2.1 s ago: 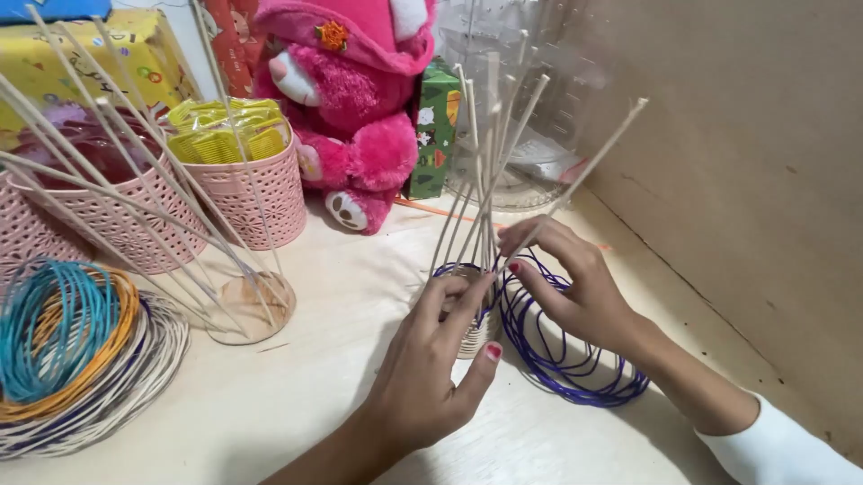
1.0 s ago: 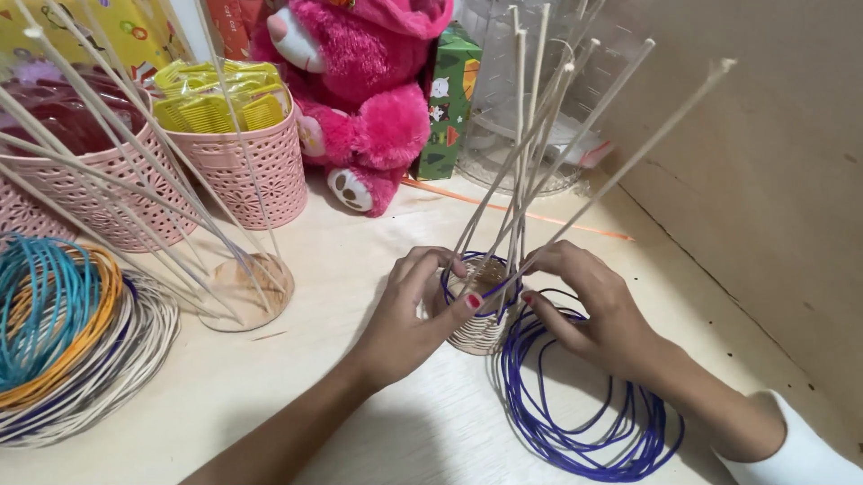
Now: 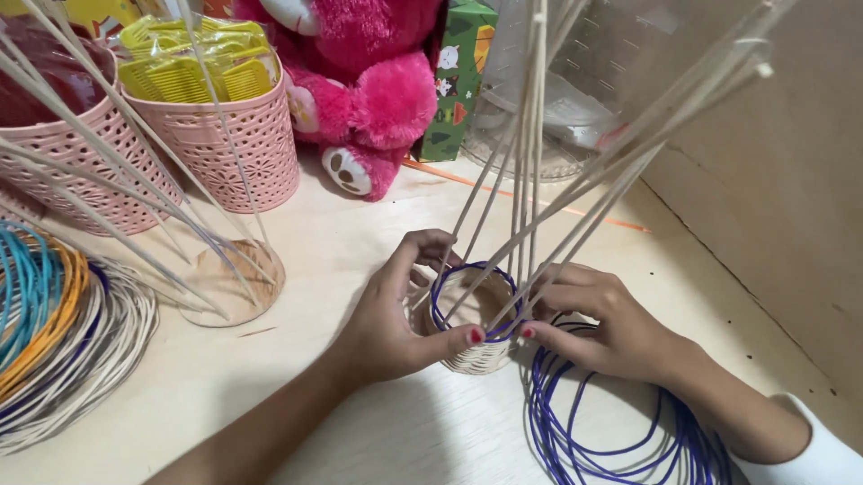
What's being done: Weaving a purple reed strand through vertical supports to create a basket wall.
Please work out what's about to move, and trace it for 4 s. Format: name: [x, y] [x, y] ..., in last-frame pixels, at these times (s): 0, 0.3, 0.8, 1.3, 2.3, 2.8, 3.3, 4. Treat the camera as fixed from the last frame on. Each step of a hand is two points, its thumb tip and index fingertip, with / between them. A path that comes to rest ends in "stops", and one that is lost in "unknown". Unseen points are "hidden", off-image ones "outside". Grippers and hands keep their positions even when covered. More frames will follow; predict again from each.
small woven basket with upright reed spokes: [473, 318] [473, 321] [473, 324] [469, 328] [479, 303] [468, 288] [478, 280] [486, 323]
coil of purple reed: [623, 415] [625, 416] [622, 414] [622, 419] [631, 424] [634, 435] [635, 426] [632, 439]
left hand: [478, 340]/[441, 247] [486, 353]/[473, 268] [496, 363]/[478, 273] [489, 366]/[486, 280] [449, 316]/[427, 223] [493, 355]/[540, 290] [541, 386]/[517, 262] [572, 379]/[476, 200]
right hand: [515, 323]/[537, 327] [529, 312]/[532, 326] [523, 315]/[526, 308] [544, 318]/[522, 324] [529, 325]/[526, 287] [527, 324]/[515, 277] [511, 330]/[511, 305] [500, 327]/[507, 310]

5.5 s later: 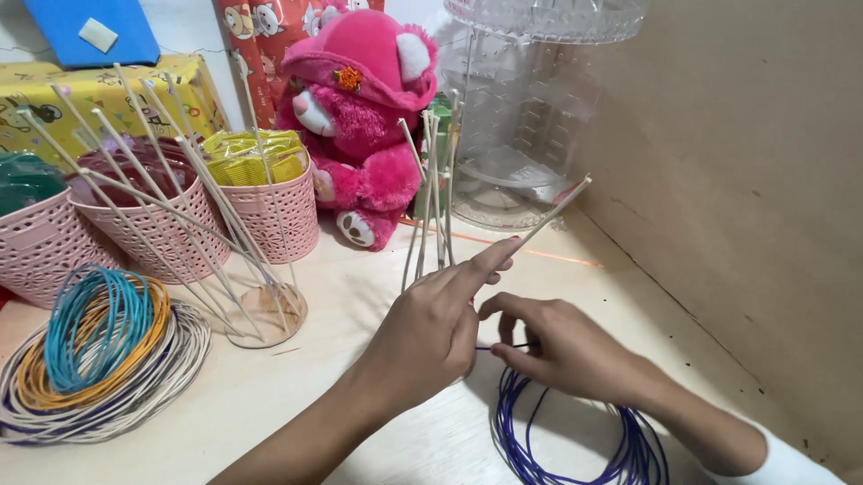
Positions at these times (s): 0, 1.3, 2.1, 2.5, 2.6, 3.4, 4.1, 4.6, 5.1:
small woven basket with upright reed spokes: [431, 317] [440, 306] [462, 356] [457, 348] [458, 349] [445, 348] [444, 348] [448, 353] [450, 355]
coil of purple reed: [577, 434] [581, 350] [569, 355] [558, 346] [558, 346] [560, 375] [548, 380] stops
left hand: [461, 313]/[514, 238] [470, 290]/[489, 251] [499, 369]/[468, 264] [481, 358]/[462, 263] [481, 359]/[465, 263] [457, 344]/[419, 258] [459, 363]/[407, 269] [451, 376]/[431, 302] [447, 380]/[440, 305]
right hand: [495, 353]/[484, 324] [553, 291]/[545, 285] [527, 326]/[515, 319] [558, 261]/[559, 206] [560, 263]/[557, 205] [505, 351]/[499, 350] [498, 349]/[477, 342] [501, 354]/[479, 350] [508, 351]/[504, 324]

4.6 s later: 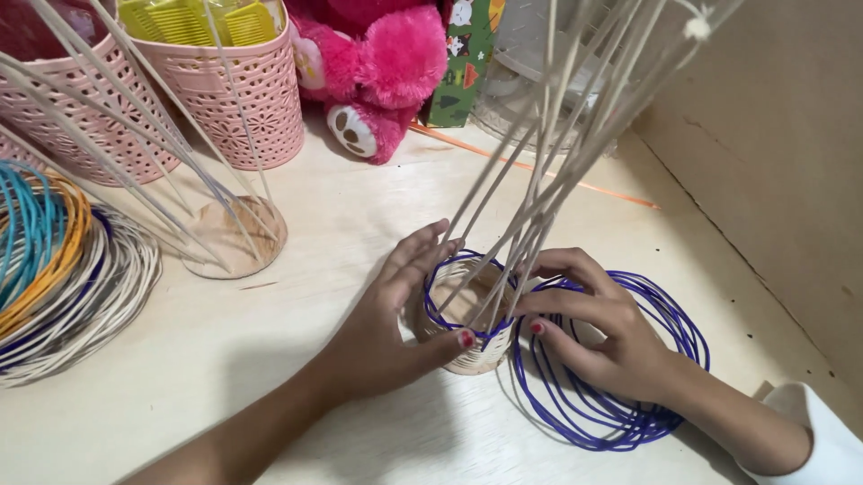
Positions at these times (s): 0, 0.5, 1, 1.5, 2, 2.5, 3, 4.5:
small woven basket with upright reed spokes: [469, 310] [471, 311] [464, 283] [463, 281] [450, 285] [429, 283] [406, 255] [377, 281]
coil of purple reed: [611, 358] [611, 363] [610, 391] [614, 402] [621, 401] [617, 408] [582, 387] [569, 380]
left hand: [473, 342]/[450, 240] [467, 346]/[460, 245] [436, 309]/[450, 313] [518, 374]/[528, 290] [579, 428]/[503, 260] [592, 338]/[478, 206] [576, 323]/[450, 152] [440, 259]/[466, 185]
right hand: [539, 318]/[511, 310] [548, 314]/[548, 281] [523, 316]/[514, 275] [504, 314]/[500, 288] [502, 313]/[488, 279] [489, 318]/[488, 222] [475, 299]/[464, 234] [498, 290]/[487, 276]

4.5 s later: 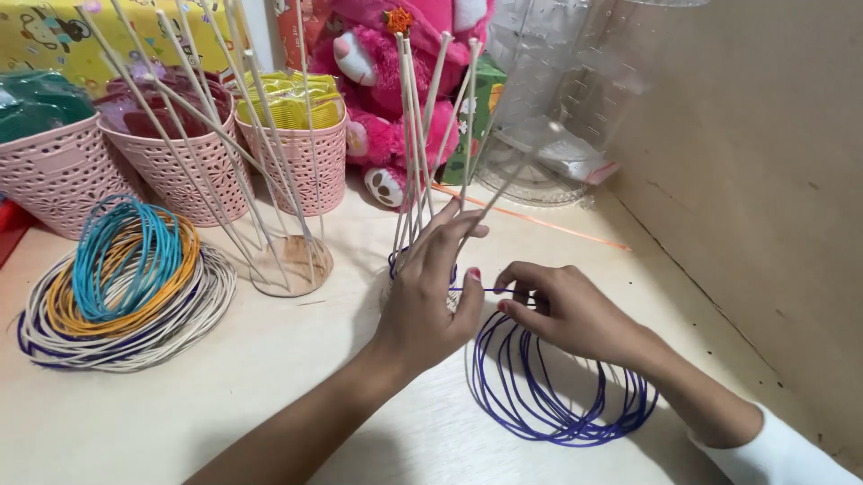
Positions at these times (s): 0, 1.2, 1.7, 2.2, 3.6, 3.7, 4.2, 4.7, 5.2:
small woven basket with upright reed spokes: [423, 286] [442, 278] [447, 281] [443, 276] [441, 275] [440, 275] [439, 282] [444, 290] [447, 288]
coil of purple reed: [564, 370] [573, 278] [574, 316] [565, 299] [550, 276] [550, 277] [551, 285] [557, 302] [564, 311]
left hand: [466, 272]/[486, 219] [485, 285]/[498, 211] [465, 247]/[473, 209] [445, 262]/[453, 257] [446, 294]/[426, 224] [447, 297]/[425, 224] [449, 298]/[435, 240] [453, 314]/[443, 243] [457, 309]/[445, 222]
right hand: [506, 304]/[497, 295] [632, 154]/[601, 172] [566, 288]/[567, 292] [585, 278]/[586, 270] [487, 272]/[474, 277] [484, 273]/[474, 277] [494, 271]/[491, 263] [487, 271]/[477, 264] [501, 284]/[495, 285]

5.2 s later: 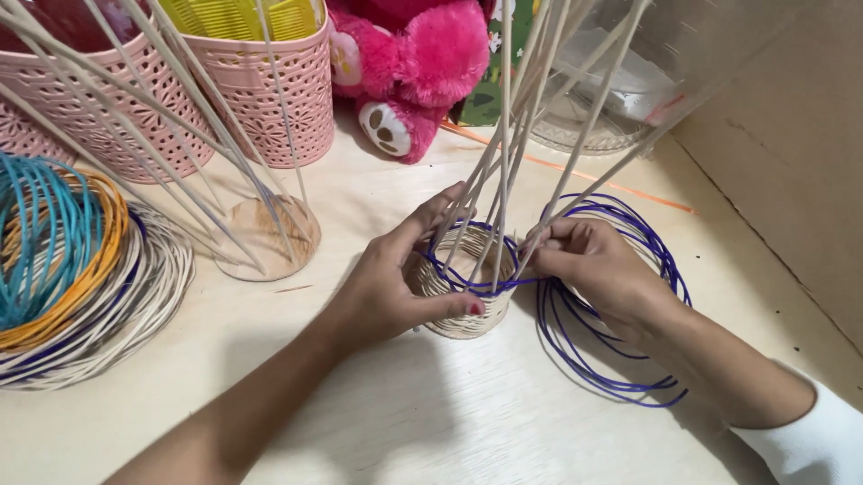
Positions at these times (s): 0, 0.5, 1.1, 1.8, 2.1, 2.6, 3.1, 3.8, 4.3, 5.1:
small woven basket with upright reed spokes: [467, 278] [470, 281] [466, 276] [465, 277] [465, 277] [467, 276] [468, 282] [469, 278] [468, 280] [467, 257]
coil of purple reed: [614, 299] [614, 306] [614, 300] [614, 301] [611, 293] [615, 295] [614, 305] [611, 302] [618, 319] [625, 327]
left hand: [481, 308]/[464, 184] [482, 310]/[468, 211] [478, 311]/[461, 193] [477, 310]/[445, 176] [480, 307]/[441, 175] [478, 308]/[449, 182] [475, 306]/[475, 215] [483, 304]/[474, 225] [473, 303]/[459, 214] [522, 310]/[541, 222]
right hand: [531, 260]/[524, 262] [525, 258]/[522, 252] [515, 300]/[511, 278] [506, 287]/[512, 287] [503, 292]/[512, 293] [514, 290]/[509, 291] [529, 270]/[542, 262] [518, 257]/[532, 249] [532, 274]/[547, 251] [526, 286]/[521, 265]

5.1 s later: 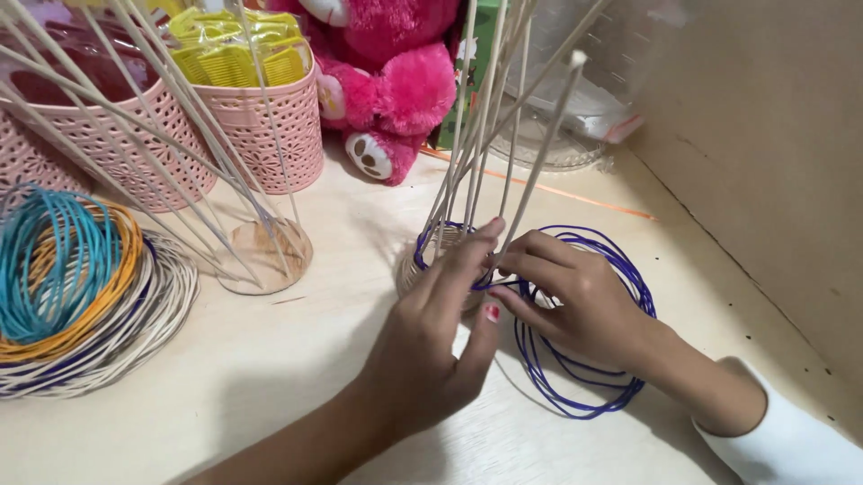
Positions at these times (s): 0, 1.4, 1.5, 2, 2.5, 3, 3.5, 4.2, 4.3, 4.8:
small woven basket with upright reed spokes: [442, 264] [451, 261] [453, 257] [472, 265] [466, 268] [462, 268] [463, 268] [462, 269] [461, 270] [470, 270]
coil of purple reed: [584, 321] [657, 271] [658, 282] [586, 278] [584, 300] [561, 309] [591, 299] [592, 295] [595, 295] [599, 300]
left hand: [487, 305]/[499, 230] [511, 341]/[538, 232] [510, 343]/[539, 236] [482, 294]/[497, 242] [469, 253]/[450, 202] [474, 277]/[454, 211] [470, 281]/[459, 216] [455, 266]/[461, 216] [456, 266]/[459, 216] [501, 329]/[534, 265]
right hand: [497, 289]/[493, 270] [770, 168]/[721, 171] [849, 109]/[701, 148] [629, 249]/[619, 253] [604, 259]/[593, 255] [512, 279]/[516, 276] [512, 271]/[509, 224] [502, 279]/[498, 233] [499, 276]/[496, 234] [490, 296]/[514, 287]

